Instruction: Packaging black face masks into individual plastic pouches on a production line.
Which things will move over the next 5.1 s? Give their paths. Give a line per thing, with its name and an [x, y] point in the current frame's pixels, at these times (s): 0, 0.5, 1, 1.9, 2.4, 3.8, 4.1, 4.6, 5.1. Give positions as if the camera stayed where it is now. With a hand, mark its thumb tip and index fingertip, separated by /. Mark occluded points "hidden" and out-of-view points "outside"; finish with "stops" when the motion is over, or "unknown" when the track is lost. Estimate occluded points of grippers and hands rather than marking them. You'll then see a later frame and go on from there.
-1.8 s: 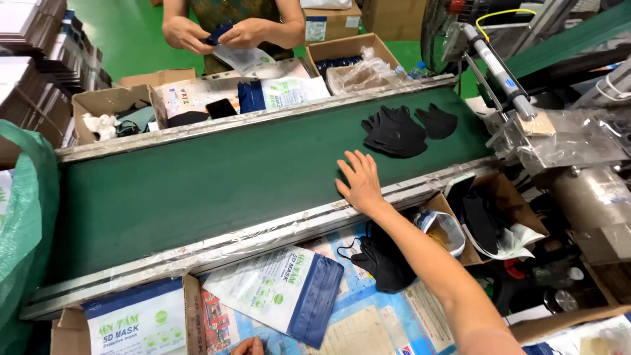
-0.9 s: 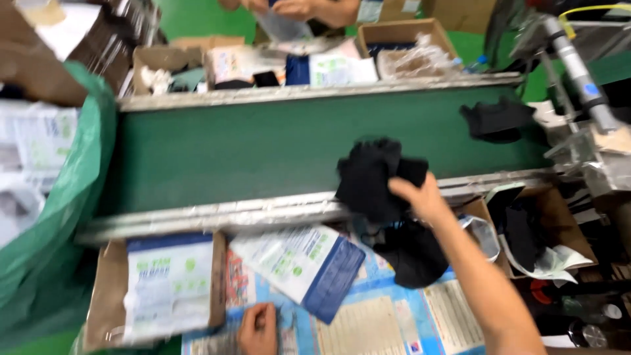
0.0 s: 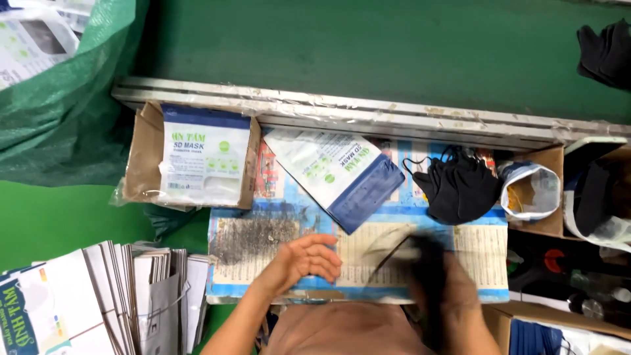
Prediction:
stack of black face masks: [427, 271] [358, 248] [365, 284] [406, 210] [390, 205] hidden hidden hidden hidden
white and blue mask pouch: [338, 176] [338, 176] [338, 176] [328, 168] [328, 174] [375, 274] [391, 276] [376, 277] [370, 267]
left hand: [281, 241]/[335, 242] [340, 276]/[341, 260] [343, 282]/[368, 259] [351, 193]/[352, 177] [349, 198]/[349, 192] [402, 284]/[400, 251] [375, 269]/[378, 259] [371, 265]/[372, 261] [366, 241]/[363, 236]
right hand: [380, 284]/[375, 256] [371, 271]/[374, 241] [361, 269]/[352, 241] [382, 218]/[378, 210] [369, 213]/[368, 200] [387, 285]/[388, 277] [412, 275]/[414, 250] [396, 284]/[405, 282] [403, 266]/[405, 267]

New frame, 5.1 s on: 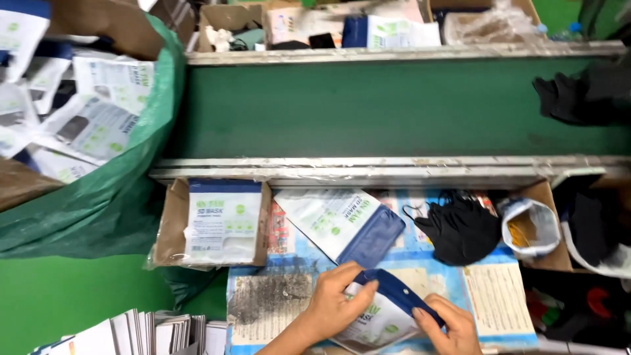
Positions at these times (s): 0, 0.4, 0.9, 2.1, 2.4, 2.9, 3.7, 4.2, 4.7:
stack of black face masks: [570, 99] [570, 99] [570, 99] [570, 99] [570, 99] [570, 99] [506, 93] [443, 116] [349, 284]
left hand: [371, 282]/[368, 278] [391, 309]/[388, 301] [369, 285]/[370, 280] [304, 248]/[301, 243] [304, 252]/[299, 248] [305, 253]/[300, 250] [302, 255]/[298, 253] [304, 252]/[301, 249] [342, 291]/[335, 275]
right hand: [417, 314]/[421, 315] [404, 311]/[407, 307] [423, 304]/[422, 301] [422, 145]/[438, 122] [423, 145]/[440, 122] [422, 147]/[437, 127] [468, 118]/[503, 85] [448, 135]/[449, 122] [368, 303]/[364, 271]

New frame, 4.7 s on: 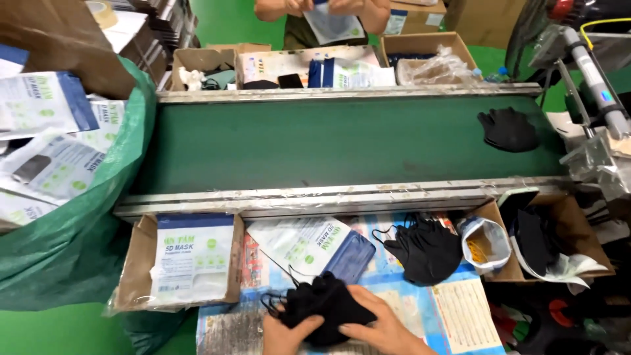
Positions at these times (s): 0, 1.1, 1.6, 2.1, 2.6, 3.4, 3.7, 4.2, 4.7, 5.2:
stack of black face masks: [323, 309] [343, 343] [348, 324] [359, 334] [378, 269] [383, 254] [382, 261] [378, 257] [361, 265] [366, 278]
left hand: [319, 322]/[312, 306] outside/[340, 327] outside/[344, 337] [352, 349]/[361, 323] [335, 278]/[333, 268] [332, 282]/[331, 275] [326, 288]/[325, 280] [317, 287]/[318, 275] [334, 287]/[334, 273] [333, 277]/[329, 268]
right hand: [345, 330]/[339, 297] outside/[352, 321] outside/[361, 326] [366, 353]/[356, 321] [369, 297]/[364, 288] [337, 282]/[335, 274] [340, 290]/[342, 279] [352, 284]/[353, 273] [353, 298]/[348, 295] [354, 306]/[353, 304]

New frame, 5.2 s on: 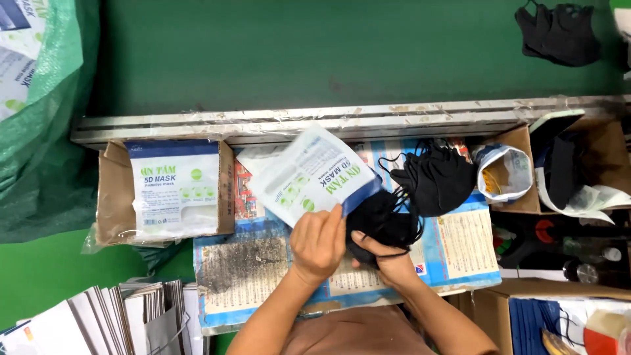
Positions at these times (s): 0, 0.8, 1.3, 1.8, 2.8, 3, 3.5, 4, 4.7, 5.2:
white and blue mask pouch: [315, 182] [339, 228] [368, 264] [363, 259] [255, 155] outside outside hidden hidden hidden
stack of black face masks: hidden hidden [559, 29] [559, 29] [559, 29] [559, 29] [559, 29] [488, 15] [378, 107] [327, 260]
left hand: [339, 213]/[334, 204] [365, 256]/[357, 240] [368, 258]/[368, 239] [370, 251]/[368, 245] [188, 150]/[183, 152] [96, 152]/[89, 149] [273, 205]/[270, 200] [273, 209]/[267, 209] [280, 204]/[271, 199] [328, 271]/[301, 223]
right hand: [358, 235]/[356, 233] [372, 246]/[368, 238] [392, 249]/[387, 236] [375, 255]/[376, 249] [438, 218]/[434, 239] [415, 219]/[414, 231] [366, 175]/[375, 138] [442, 44]/outside [409, 111]/[410, 86] [341, 274]/[337, 231]

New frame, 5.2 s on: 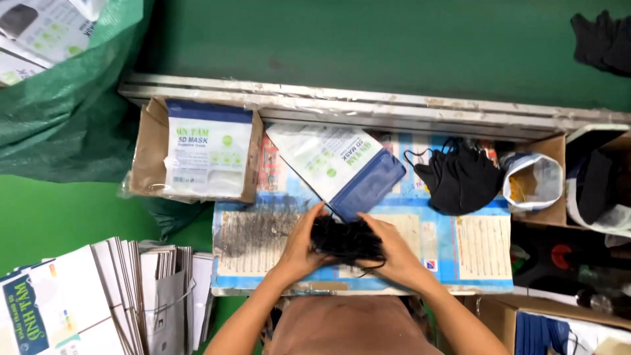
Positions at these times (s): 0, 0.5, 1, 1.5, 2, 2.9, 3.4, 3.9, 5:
stack of black face masks: [346, 240] [363, 233] [357, 262] [378, 280] [374, 275] [420, 205] [415, 209] [413, 209] [397, 195]
left hand: [342, 255]/[322, 205] [302, 251]/[340, 233] [346, 263]/[353, 245] [349, 273]/[365, 260] [357, 269]/[370, 238] [346, 191]/[352, 181] [352, 188]/[348, 190] [347, 192]/[346, 183] [354, 204]/[355, 198]
right hand: [355, 259]/[357, 217] [369, 268]/[366, 243] [364, 259]/[361, 238] [367, 266]/[363, 235] [369, 272]/[365, 250] [395, 212]/[390, 206] [391, 216]/[385, 211] [390, 218]/[385, 212] [367, 205]/[370, 193]

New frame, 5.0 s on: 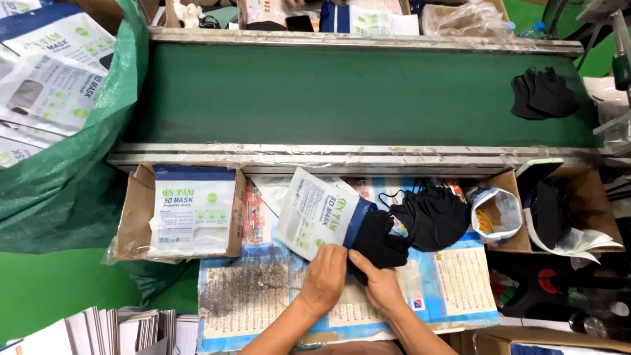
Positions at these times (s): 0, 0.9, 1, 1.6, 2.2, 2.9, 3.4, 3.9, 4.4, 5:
white and blue mask pouch: [323, 219] [346, 294] [348, 310] outside outside outside [374, 295] hidden hidden hidden
stack of black face masks: [544, 95] [544, 95] [544, 95] [544, 95] [544, 95] [544, 95] [544, 95] [544, 95] [475, 97] [378, 209]
left hand: [340, 254]/[340, 248] [390, 325]/[383, 307] [388, 332]/[378, 283] outside/[391, 354] outside [379, 339]/[372, 336] [358, 264]/[352, 262] [264, 232]/[264, 228] [290, 240]/[285, 235] [309, 255]/[292, 233]
right hand: [353, 255]/[355, 244] [367, 311]/[364, 281] [375, 328]/[367, 285] [382, 335]/[381, 297] outside [410, 353]/[412, 349] [432, 292]/[427, 288] [403, 203]/[413, 175] [451, 112]/[480, 81] [397, 224]/[397, 214]

